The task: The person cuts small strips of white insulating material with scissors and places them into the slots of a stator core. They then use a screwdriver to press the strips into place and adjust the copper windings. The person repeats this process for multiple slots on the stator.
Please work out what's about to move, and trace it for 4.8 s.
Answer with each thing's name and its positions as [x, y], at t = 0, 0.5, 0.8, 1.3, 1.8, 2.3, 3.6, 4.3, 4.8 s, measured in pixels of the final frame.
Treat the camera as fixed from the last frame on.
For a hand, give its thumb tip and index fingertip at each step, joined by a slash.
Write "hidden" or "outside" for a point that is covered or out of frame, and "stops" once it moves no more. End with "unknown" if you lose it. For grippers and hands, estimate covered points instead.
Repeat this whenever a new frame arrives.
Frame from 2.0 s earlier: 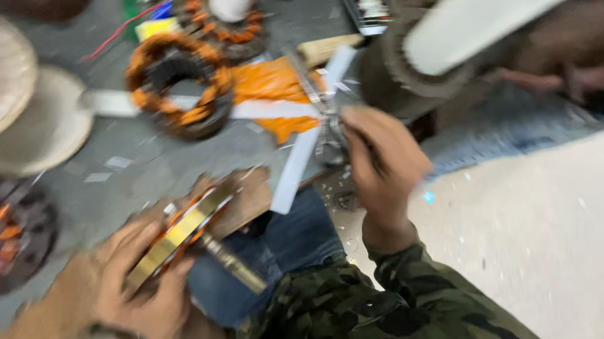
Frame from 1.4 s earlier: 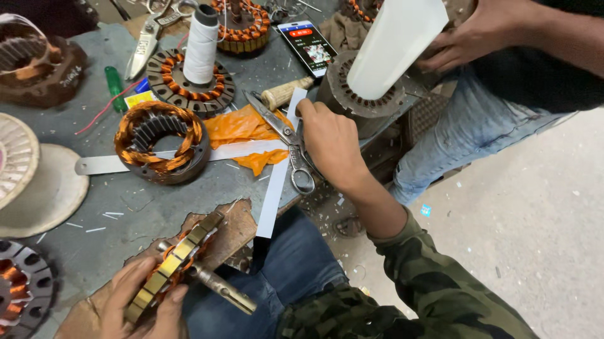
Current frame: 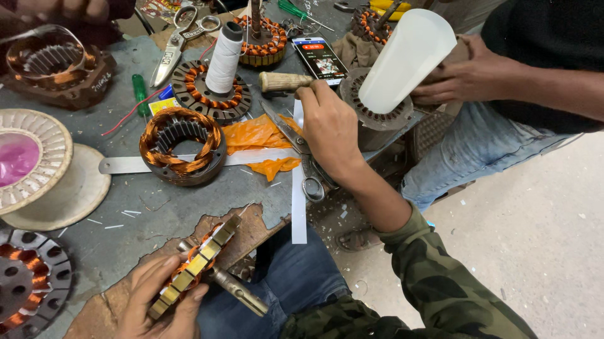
copper-wound stator with shaft and brass-coloured rim: [195, 266] [194, 267] [193, 267] [193, 261] [203, 258] [225, 235] [207, 231] [208, 231] [209, 240]
black-handled screwdriver: [294, 95] [298, 134] [301, 160] [329, 200] [316, 206] [341, 196] [288, 189] [309, 173] [286, 240]
left hand: [204, 284]/[175, 259] [203, 284]/[174, 260] [201, 286]/[172, 262] [198, 282]/[169, 260] [218, 271]/[185, 246] [238, 252]/[208, 225] [226, 234]/[200, 214] [223, 234]/[201, 214] [217, 245]/[194, 231]
right hand: [307, 103]/[300, 92] [325, 113]/[318, 102] [308, 176]/[300, 160] [324, 207]/[301, 213] [298, 222]/[292, 198] [325, 207]/[344, 184] [259, 193]/[292, 171] [294, 174]/[319, 148] [264, 245]/[298, 228]

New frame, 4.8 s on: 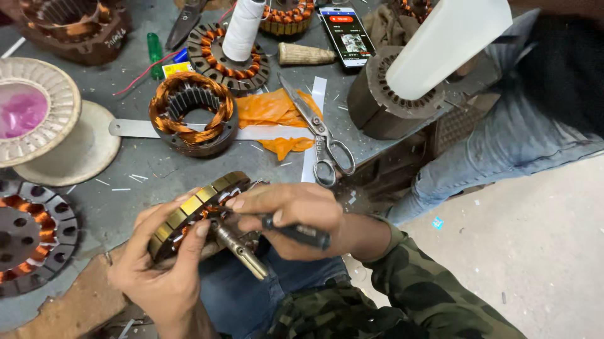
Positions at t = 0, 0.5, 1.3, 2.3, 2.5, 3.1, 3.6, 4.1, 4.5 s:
copper-wound stator with shaft and brass-coloured rim: [198, 215] [196, 223] [205, 225] [205, 231] [194, 239] [199, 240] [206, 234] [208, 226] [210, 227]
black-handled screwdriver: [274, 224] [311, 121] [305, 121] [303, 133] [319, 112] [325, 117] stops
small white insulation piece: hidden hidden hidden hidden hidden hidden hidden [316, 234] [271, 215]
left hand: [207, 221]/[183, 204] [203, 233]/[180, 215] [214, 237]/[188, 215] [215, 241]/[188, 224] [194, 258]/[171, 240] [206, 258]/[176, 240] [212, 246]/[186, 226] [224, 237]/[198, 215] [227, 232]/[200, 212]
right hand: [251, 227]/[285, 215] [316, 127]/[313, 108] [317, 125]/[316, 106] [306, 138]/[310, 129] [326, 120]/[332, 113] [339, 170]/[345, 162] [398, 331]/[398, 338] [311, 228]/[332, 226] [271, 217]/[272, 222]

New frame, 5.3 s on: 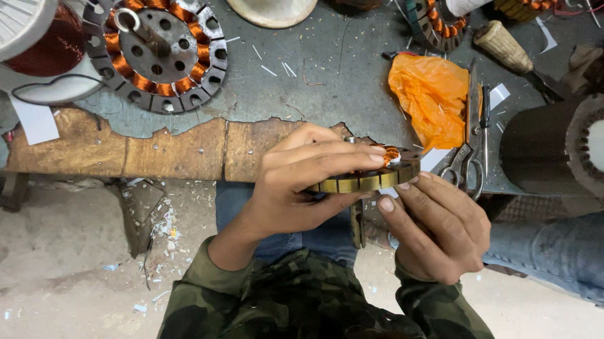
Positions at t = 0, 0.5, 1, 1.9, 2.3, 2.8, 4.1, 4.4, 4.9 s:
copper-wound stator with shaft and brass-coloured rim: [364, 175] [366, 176] [333, 183] [344, 191] [342, 194] [360, 198] [366, 196] [363, 196] [361, 175]
small white insulation piece: [389, 192] [387, 193] [383, 201] [390, 213] [392, 219] hidden hidden hidden hidden
left hand: [366, 190]/[375, 158] [369, 191]/[379, 158] [330, 195]/[344, 163] [338, 206]/[357, 175] [330, 210]/[351, 180] [359, 220]/[375, 190] [368, 224]/[374, 180] [368, 213]/[362, 173] [357, 194]/[356, 146]
right hand: [382, 196]/[381, 198] [378, 199]/[377, 196] [388, 206]/[390, 204] [388, 230]/[391, 218] [391, 236]/[392, 224] [379, 223]/[424, 168] [380, 203]/[398, 193] [395, 200]/[399, 188] [403, 185]/[428, 155]

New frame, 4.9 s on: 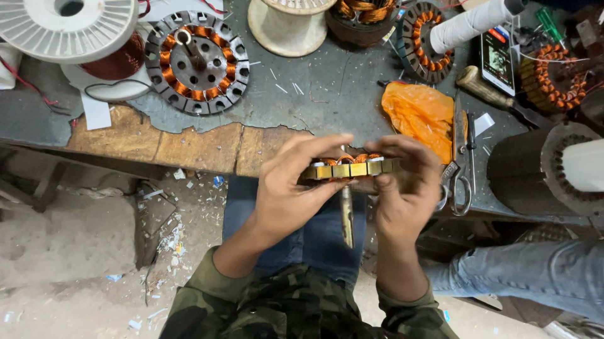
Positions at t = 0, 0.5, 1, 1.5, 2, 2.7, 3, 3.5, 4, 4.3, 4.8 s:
copper-wound stator with shaft and brass-coloured rim: [349, 168] [348, 179] [329, 145] [313, 126] [317, 119] stops
steel scissors: [458, 158] [458, 158] [458, 158] [458, 158] [460, 167] [449, 233] [379, 237] [400, 209] [405, 208] [405, 207] [393, 212]
long white insulation strip: [482, 124] [482, 124] [482, 124] [482, 124] [418, 180] [428, 176] [437, 171] [439, 170] [442, 167] [448, 167] [423, 168]
left hand: [344, 183]/[342, 138] [347, 200]/[356, 159] [331, 159]/[327, 118] [300, 115]/[285, 86] [370, 213]/[387, 213] [388, 195]/[390, 173] [400, 190]/[403, 172] [407, 185]/[407, 162] [410, 182]/[412, 159] [408, 181]/[410, 160] [393, 186]/[399, 157]
right hand: [382, 174]/[403, 151] [362, 186]/[373, 186] [367, 173]/[361, 157] [432, 203]/[449, 186] [454, 200]/[470, 163] [409, 253]/[439, 224] [365, 291]/[369, 233] [391, 265]/[388, 204] [393, 256]/[394, 198] [381, 245]/[397, 198] [385, 266]/[387, 200]

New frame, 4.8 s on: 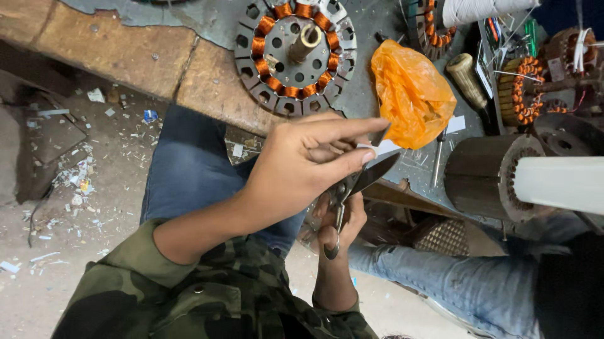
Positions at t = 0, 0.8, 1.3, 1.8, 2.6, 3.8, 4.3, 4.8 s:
copper-wound stator with shaft and brass-coloured rim: [295, 53] [295, 53] [295, 53] [295, 53] [280, 32] [343, 101] [355, 101] [357, 93]
steel scissors: [348, 186] [343, 183] [408, 135] hidden hidden [398, 124] stops
long white insulation strip: [392, 145] [380, 146] [372, 141] hidden hidden [433, 124] stops
small white insulation piece: [366, 148] [339, 125] hidden hidden hidden [327, 160] [343, 161] [350, 159]
left hand: [364, 157]/[379, 124] [350, 157]/[367, 115] [330, 162]/[345, 148] [314, 119]/[318, 87] [260, 44]/outside [305, 154]/[325, 97] [317, 162]/[347, 109] [332, 151]/[361, 108]
right hand: [329, 243]/[342, 173] [310, 207]/[332, 177] [381, 161]/[418, 122] unknown

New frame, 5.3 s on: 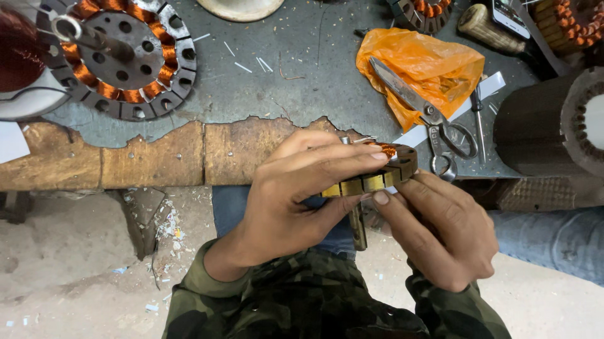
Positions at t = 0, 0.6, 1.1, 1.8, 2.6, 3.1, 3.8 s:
copper-wound stator with shaft and brass-coloured rim: [366, 173] [373, 187] [375, 197] [382, 210] [386, 208] [382, 203] [367, 189]
small white insulation piece: [391, 190] [392, 192] [393, 200] [399, 206] [391, 206] [390, 204] hidden
left hand: [362, 199]/[379, 161] [366, 199]/[381, 160] [367, 206]/[384, 170] [368, 210]/[383, 176] [366, 214]/[375, 179] [366, 206]/[370, 171] [354, 198]/[353, 160]
right hand: [385, 201]/[384, 189] [402, 205]/[389, 190] [402, 219]/[390, 201] [409, 222]/[397, 211] [398, 213]/[415, 214] [402, 199]/[409, 208] outside

